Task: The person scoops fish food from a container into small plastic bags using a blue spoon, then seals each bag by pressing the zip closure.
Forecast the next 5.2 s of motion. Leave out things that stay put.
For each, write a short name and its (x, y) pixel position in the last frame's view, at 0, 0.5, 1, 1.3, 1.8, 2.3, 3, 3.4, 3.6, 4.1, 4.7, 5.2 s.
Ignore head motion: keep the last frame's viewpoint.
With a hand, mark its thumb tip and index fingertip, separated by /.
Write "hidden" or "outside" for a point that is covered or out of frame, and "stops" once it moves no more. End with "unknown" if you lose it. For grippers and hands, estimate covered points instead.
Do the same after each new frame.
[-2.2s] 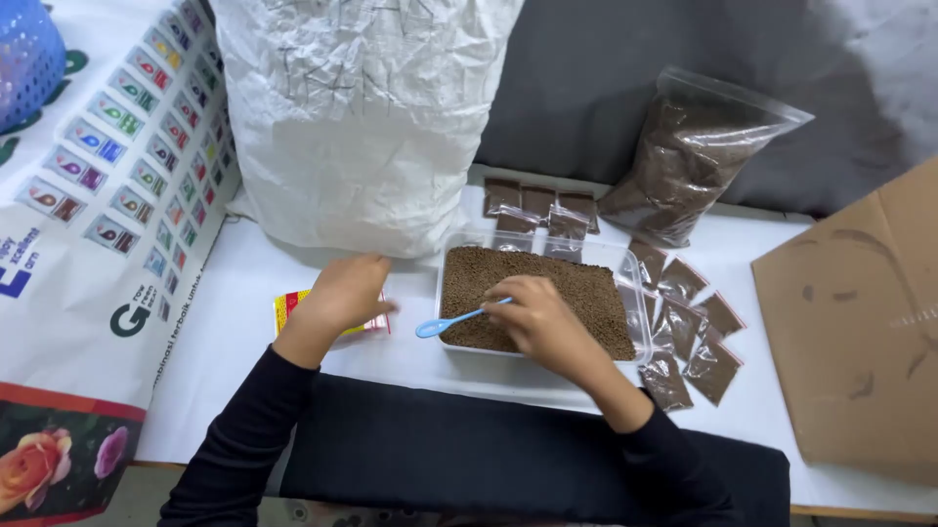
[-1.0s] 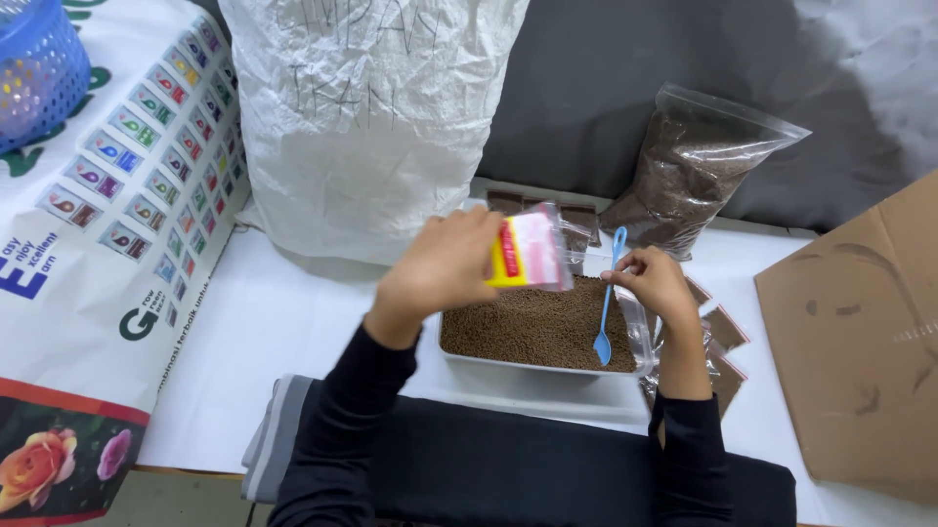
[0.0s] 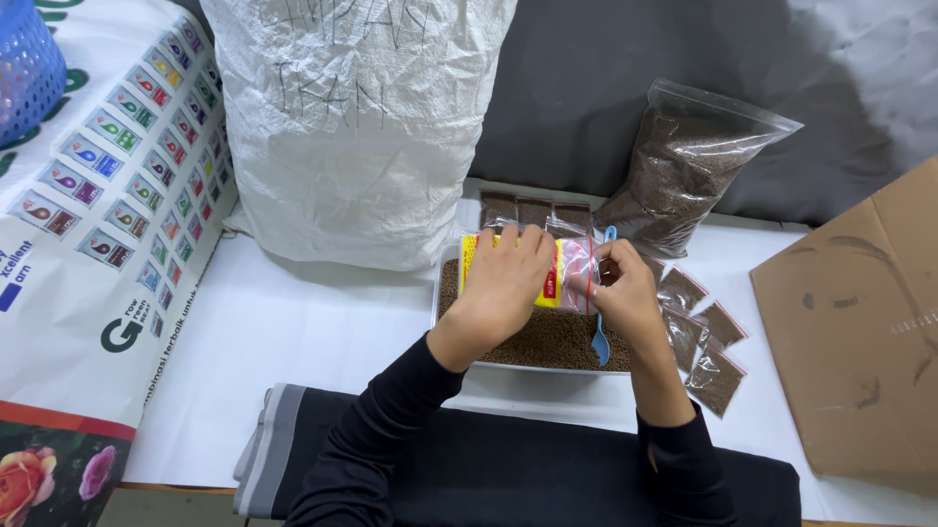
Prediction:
yellow and red pack of zip bags: (525, 271) (459, 237) (359, 319) stops
small clear zip bag: (580, 274) (590, 249) (558, 281) (571, 300) (581, 273) (579, 274) (560, 293) (569, 286) (570, 286) (564, 280) (582, 259) (596, 238)
left hand: (512, 292)/(541, 242) (454, 280)/(459, 207) (461, 258)/(447, 184) (575, 289)/(578, 276) (575, 254)/(573, 253) (570, 260)/(570, 255) (567, 255)/(562, 256) (567, 252)/(564, 253) (569, 248)/(566, 249) (574, 251)/(572, 245) (552, 271)/(555, 272) (556, 260)/(561, 227)
right hand: (566, 278)/(593, 266) (606, 247)/(595, 240) (575, 275)/(581, 264) (569, 292)/(577, 293) (584, 267)/(595, 242) (592, 263)/(593, 262) (575, 267)/(574, 278) (576, 257)/(571, 274) (579, 256)/(572, 269) (565, 272)/(568, 272) (613, 254)/(617, 266) (630, 239)/(631, 257)

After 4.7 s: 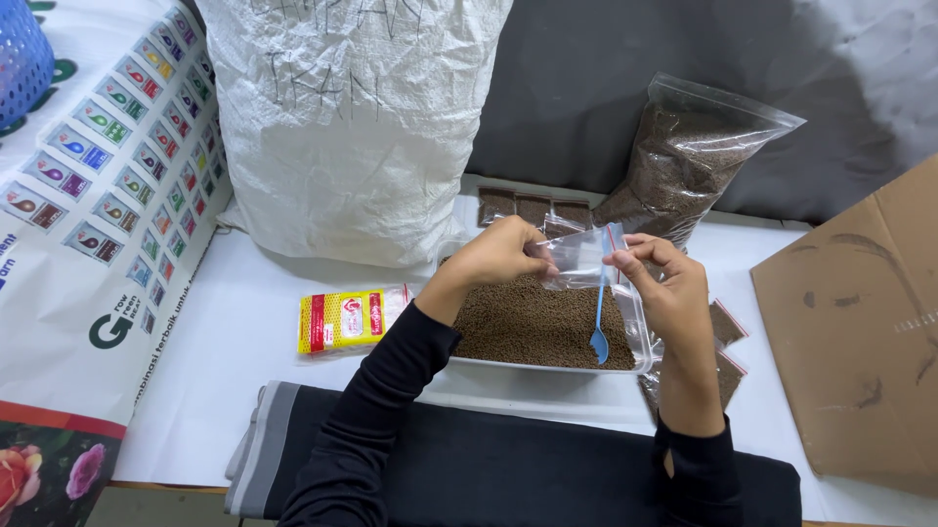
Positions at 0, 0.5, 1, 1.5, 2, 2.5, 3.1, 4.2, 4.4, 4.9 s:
blue plastic spoon: (601, 294) (601, 294) (601, 294) (601, 294) (601, 294) (601, 294) (601, 294) (602, 269) (536, 297) (599, 271)
small clear zip bag: (580, 258) (595, 237) (597, 235) (578, 263) (571, 257) (568, 262) (563, 257) (518, 234) (523, 239) (476, 512)
left hand: (549, 271)/(553, 271) (554, 259)/(559, 226) (550, 221)/(552, 223) (577, 293)/(598, 221) (574, 286)/(585, 225) (572, 290)/(582, 232) (567, 283)/(571, 231) (516, 258)/(514, 217) (523, 265)/(525, 227) outside
right hand: (612, 253)/(616, 265) (629, 238)/(630, 256) (626, 236)/(631, 255) (579, 248)/(583, 266) (603, 251)/(592, 266) (570, 273)/(571, 274) (595, 254)/(599, 260) (605, 256)/(623, 230) (540, 281)/(553, 262) (601, 256)/(611, 241)

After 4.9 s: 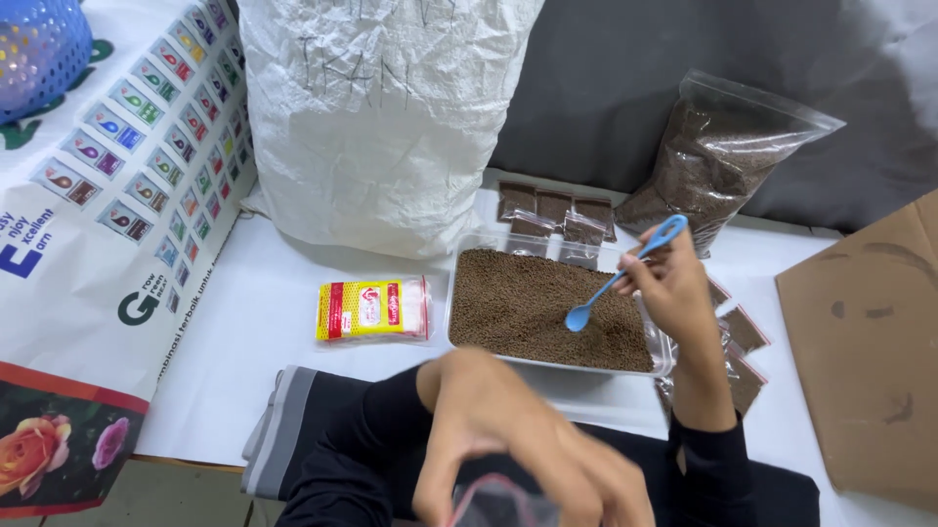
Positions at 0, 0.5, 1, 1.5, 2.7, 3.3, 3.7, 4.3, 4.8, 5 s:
blue plastic spoon: (624, 274) (617, 288) (621, 274) (679, 290) (597, 270) (640, 294) (613, 306) (634, 291) (625, 278) (612, 276)
small clear zip bag: (498, 505) (548, 357) (576, 276) (561, 258) (523, 243) (534, 261) (539, 266) (540, 275) (561, 280) (567, 274)
left hand: outside outside (590, 304)/(603, 256) (560, 284)/(562, 236) (525, 266)/(518, 222) (527, 289)/(526, 243) (534, 295)/(537, 244) (532, 300)/(542, 249) (557, 307)/(568, 262) (568, 303)/(577, 261)
right hand: (627, 259)/(637, 244) (620, 272)/(634, 255) (621, 261)/(641, 242) (681, 272)/(721, 222) (615, 256)/(645, 227) (660, 287)/(663, 285) (629, 301)/(624, 300) (664, 295)/(664, 291) (647, 281)/(645, 278) (625, 276)/(626, 273)

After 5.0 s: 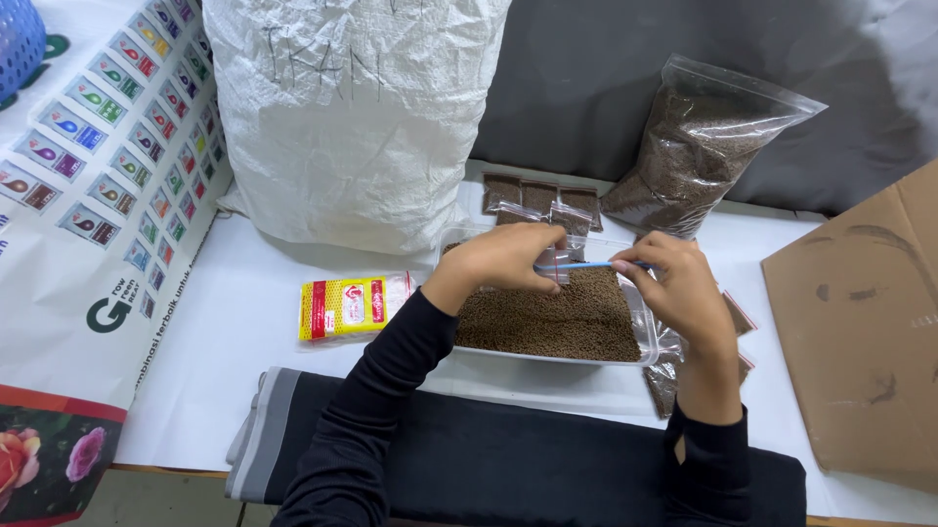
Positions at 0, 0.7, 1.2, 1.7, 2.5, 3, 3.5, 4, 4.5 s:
blue plastic spoon: (598, 265) (616, 275) (602, 274) (616, 263) (620, 271) (593, 279) (622, 266) (598, 259) (634, 256)
small clear zip bag: (553, 265) (543, 244) (536, 250) (535, 259) (539, 253) (537, 253) (534, 258) (542, 263) (554, 242)
left hand: (554, 294)/(562, 251) (546, 271)/(546, 223) (530, 274)/(536, 226) (527, 284)/(537, 232) (536, 277)/(537, 230) (535, 270)/(538, 228) (524, 286)/(534, 237) (537, 286)/(543, 237) (575, 270)/(576, 222)
right hand: (612, 264)/(612, 261) (645, 272)/(643, 275) (616, 278)/(617, 276) (639, 267)/(639, 261) (648, 272)/(648, 272) (611, 275)/(610, 278) (652, 264)/(649, 261) (617, 261)/(616, 256) (662, 256)/(659, 254)

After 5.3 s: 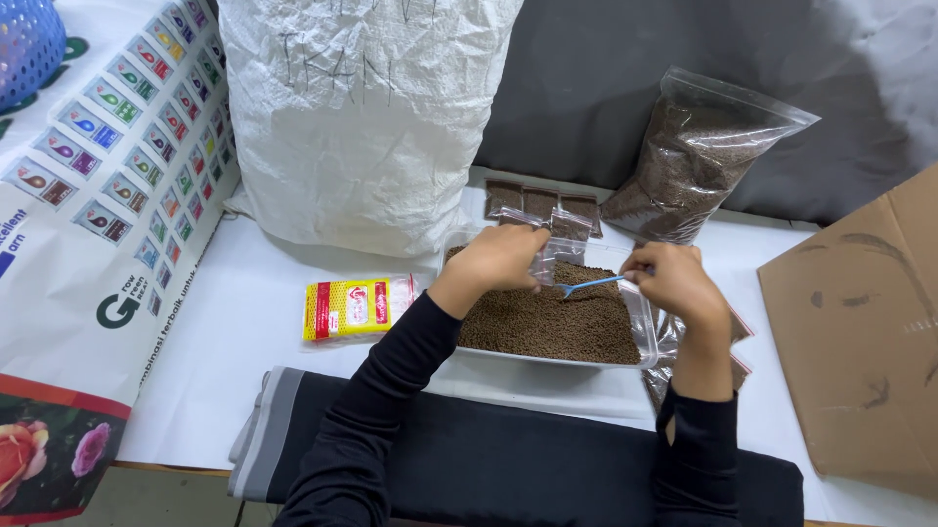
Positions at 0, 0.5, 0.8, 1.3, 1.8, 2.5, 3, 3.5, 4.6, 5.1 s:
blue plastic spoon: (607, 280) (608, 269) (629, 254) (594, 273) (614, 267) (633, 196) (598, 176) (640, 185) (526, 248) (515, 235)
small clear zip bag: (542, 262) (557, 276) (541, 261) (533, 263) (537, 267) (564, 252) (588, 252) (601, 249) (568, 264) (573, 253)
left hand: (537, 291)/(544, 246) (554, 306)/(565, 261) (539, 291)/(544, 249) (528, 288)/(531, 245) (531, 293)/(538, 248) (580, 244)/(581, 222) (602, 267)/(582, 213) (695, 505)/(745, 519) (525, 258)/(524, 248) (512, 236)/(511, 233)
right hand: (625, 276)/(622, 276) (624, 269)/(623, 264) (657, 256)/(656, 254) (606, 267)/(603, 272) (641, 265)/(638, 262) (655, 234)/(708, 210) (582, 264)/(582, 202) (578, 245)/(596, 203) (543, 278)/(547, 247) (551, 266)/(564, 236)

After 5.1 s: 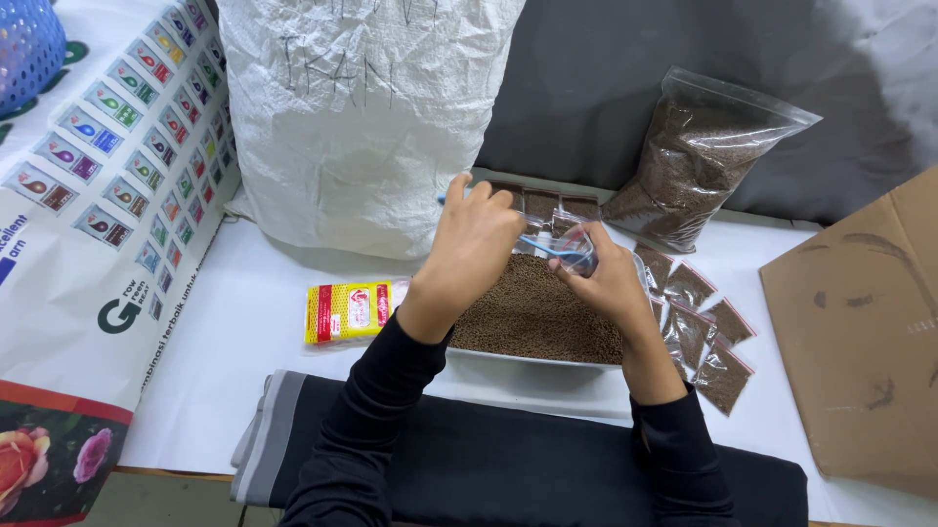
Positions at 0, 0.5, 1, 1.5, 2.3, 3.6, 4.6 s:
blue plastic spoon: (516, 236) (489, 235) (485, 267) (481, 258) (519, 255) (499, 266) (518, 247)
small clear zip bag: (575, 253) (594, 257) (587, 261) (577, 269) (573, 275) (587, 264) (584, 263)
left hand: (513, 237)/(512, 234) (483, 237)/(479, 240) (482, 254)/(480, 257) (480, 255)/(480, 256) (519, 256)/(520, 256) (499, 261)/(501, 264) (505, 241)/(510, 243)
right hand: (552, 266)/(565, 237) (566, 272)/(583, 250) (563, 277)/(579, 254) (551, 297)/(565, 259) (552, 300)/(557, 266) (568, 274)/(580, 256) (567, 278)/(567, 251)

